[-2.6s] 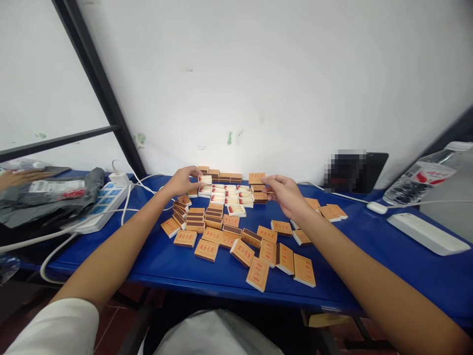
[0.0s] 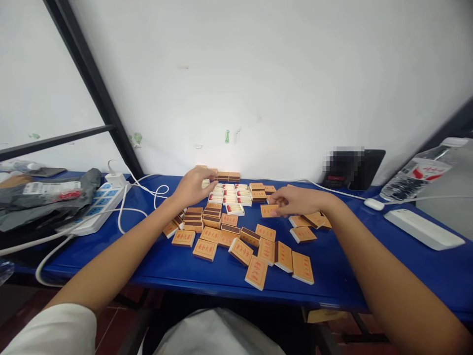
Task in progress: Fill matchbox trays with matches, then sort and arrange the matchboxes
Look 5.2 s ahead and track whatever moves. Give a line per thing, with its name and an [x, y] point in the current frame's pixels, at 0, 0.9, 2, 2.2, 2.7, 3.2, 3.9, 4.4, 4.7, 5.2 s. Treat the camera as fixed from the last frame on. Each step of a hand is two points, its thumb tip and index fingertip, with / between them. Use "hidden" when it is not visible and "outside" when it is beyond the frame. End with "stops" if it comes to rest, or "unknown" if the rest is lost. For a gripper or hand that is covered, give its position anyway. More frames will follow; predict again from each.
orange matchbox sleeve: [271, 210] [238, 187] [263, 173] [262, 175] [265, 173] [277, 175] [269, 187] [269, 187] [269, 187] hidden
white tray of matches: hidden [226, 192] [208, 177] [203, 176] [218, 182] [219, 183] [218, 184] [218, 184] hidden hidden
orange matchbox sleeve: [291, 190] [291, 190] [291, 190] [291, 190] [291, 190] [291, 190] [291, 191] [291, 191] [273, 176] [239, 188]
left hand: [217, 182]/[218, 180] [235, 196]/[236, 185] [207, 182]/[205, 176] [202, 180]/[202, 176] [216, 185]/[216, 183] [213, 182]/[217, 182] [208, 182]/[211, 179] [210, 182]/[213, 180] [223, 189]/[226, 179] [238, 195]/[242, 183]
right hand: [272, 220]/[279, 213] [241, 188]/[249, 183] [265, 172]/[269, 177] [264, 174]/[269, 178] [265, 171]/[271, 177] [279, 176]/[284, 179] [276, 180]/[280, 189] [286, 195]/[291, 188] [265, 177]/[273, 173] [236, 190]/[246, 186]

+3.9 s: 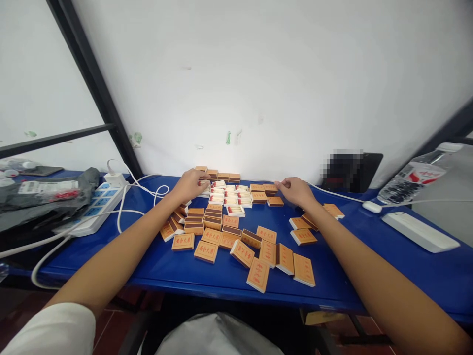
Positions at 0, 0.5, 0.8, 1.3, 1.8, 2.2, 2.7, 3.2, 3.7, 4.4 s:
orange matchbox sleeve: [291, 192] [291, 192] [274, 177] [242, 189] [240, 191] [258, 179] [261, 177] [260, 178] [267, 177] [270, 187]
white tray of matches: hidden hidden hidden [231, 192] [227, 194] [227, 181] [218, 183] [228, 189] [230, 195] hidden
left hand: [209, 183]/[211, 180] [210, 182]/[214, 180] [224, 189]/[227, 179] [240, 195]/[244, 183] [240, 198]/[240, 184] [229, 189]/[225, 177] [217, 185]/[217, 183] [228, 194]/[228, 187] [231, 201]/[230, 196] [237, 213]/[235, 204]
right hand: [276, 181]/[280, 190] [286, 196]/[291, 189] [266, 178]/[274, 174] [239, 191]/[247, 187] [243, 187]/[245, 193] [258, 175]/[262, 182] [261, 173]/[266, 180] [261, 173]/[265, 180] [269, 174]/[272, 177] [278, 192]/[284, 193]

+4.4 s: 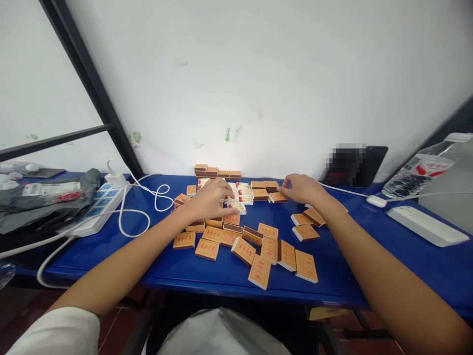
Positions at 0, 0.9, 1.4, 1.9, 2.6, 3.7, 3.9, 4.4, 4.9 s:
orange matchbox sleeve: [252, 236] [250, 202] [240, 185] [254, 175] [264, 170] [290, 192] stops
left hand: [237, 212]/[236, 203] [245, 213]/[245, 190] [237, 192]/[236, 181] [233, 188]/[232, 175] [231, 189]/[228, 186] [226, 190]/[227, 191] [233, 203]/[232, 201] [235, 212]/[234, 207] [233, 199]/[233, 199]
right hand: [279, 189]/[285, 190] [250, 199]/[254, 202] [243, 189]/[247, 188] [255, 173]/[261, 182] [265, 170]/[270, 175] [292, 186]/[298, 190] [289, 182]/[293, 185] [244, 218]/[247, 221] [243, 226]/[241, 217]

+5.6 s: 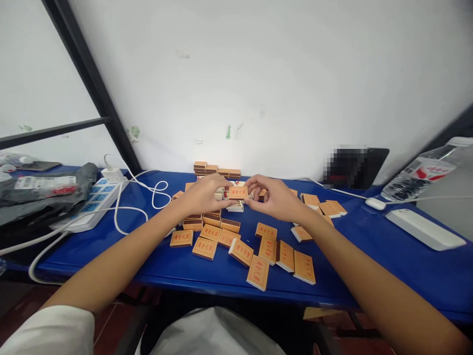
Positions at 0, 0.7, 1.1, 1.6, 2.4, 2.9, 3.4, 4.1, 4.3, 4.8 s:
orange matchbox sleeve: [238, 192] [236, 191] [237, 187] [239, 181] [242, 188] [247, 185] [260, 174] [270, 169] [273, 167] [299, 180]
white tray of matches: hidden hidden [226, 189] [227, 179] [230, 189] [231, 185] [228, 177] [236, 179] stops
left hand: [237, 203]/[236, 191] [236, 197]/[238, 188] [236, 194]/[236, 184] [237, 185]/[235, 183] [238, 198]/[235, 186] [234, 194]/[230, 184] [225, 186]/[221, 178] [230, 183]/[229, 181] [228, 182]/[227, 182] [222, 182]/[221, 182]
right hand: [247, 202]/[246, 189] [240, 191]/[246, 192] [243, 187]/[246, 187] [246, 184]/[249, 184] [245, 184]/[249, 191] [250, 179]/[255, 188] [260, 171]/[265, 178] [270, 166]/[273, 173] [271, 165]/[274, 173] [298, 176]/[304, 180]

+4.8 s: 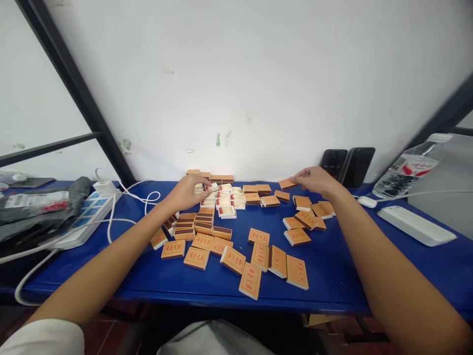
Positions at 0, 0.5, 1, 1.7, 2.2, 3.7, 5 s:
orange matchbox sleeve: [287, 183] [283, 192] stops
orange matchbox sleeve: [302, 203] [302, 203] [299, 195] [235, 204] [227, 196] [243, 192] [239, 201]
white tray of matches: hidden hidden hidden hidden [218, 199] [215, 182] [216, 189]
left hand: [213, 190]/[212, 189] [216, 197]/[215, 196] [216, 196]/[216, 197] [233, 212]/[237, 195] [228, 204]/[228, 191] [218, 189]/[216, 176] [222, 196]/[223, 183]
right hand: [288, 179]/[294, 182] [290, 193]/[299, 191] [298, 202]/[296, 195] [235, 201]/[233, 201] [233, 194]/[241, 193] [249, 188]/[253, 193] [238, 206]/[239, 199]

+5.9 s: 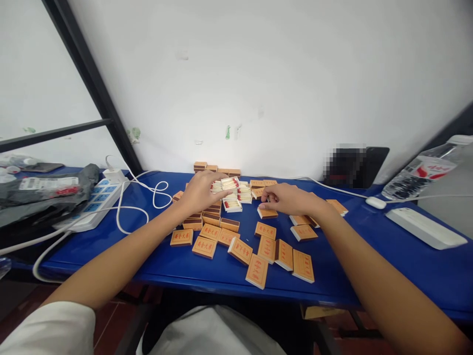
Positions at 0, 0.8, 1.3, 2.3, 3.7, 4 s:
white tray of matches: [225, 184] [232, 193] [239, 197] [237, 198] [245, 194] [244, 193]
left hand: [230, 191]/[229, 179] [240, 202]/[234, 183] [247, 212]/[243, 184] [242, 207]/[241, 191] [229, 210]/[228, 204] [232, 222]/[232, 211]
right hand: [261, 206]/[266, 206] [238, 188]/[240, 194] [240, 190]/[242, 197] [240, 195]/[242, 197] [249, 198]/[248, 191] [249, 200]/[249, 188]

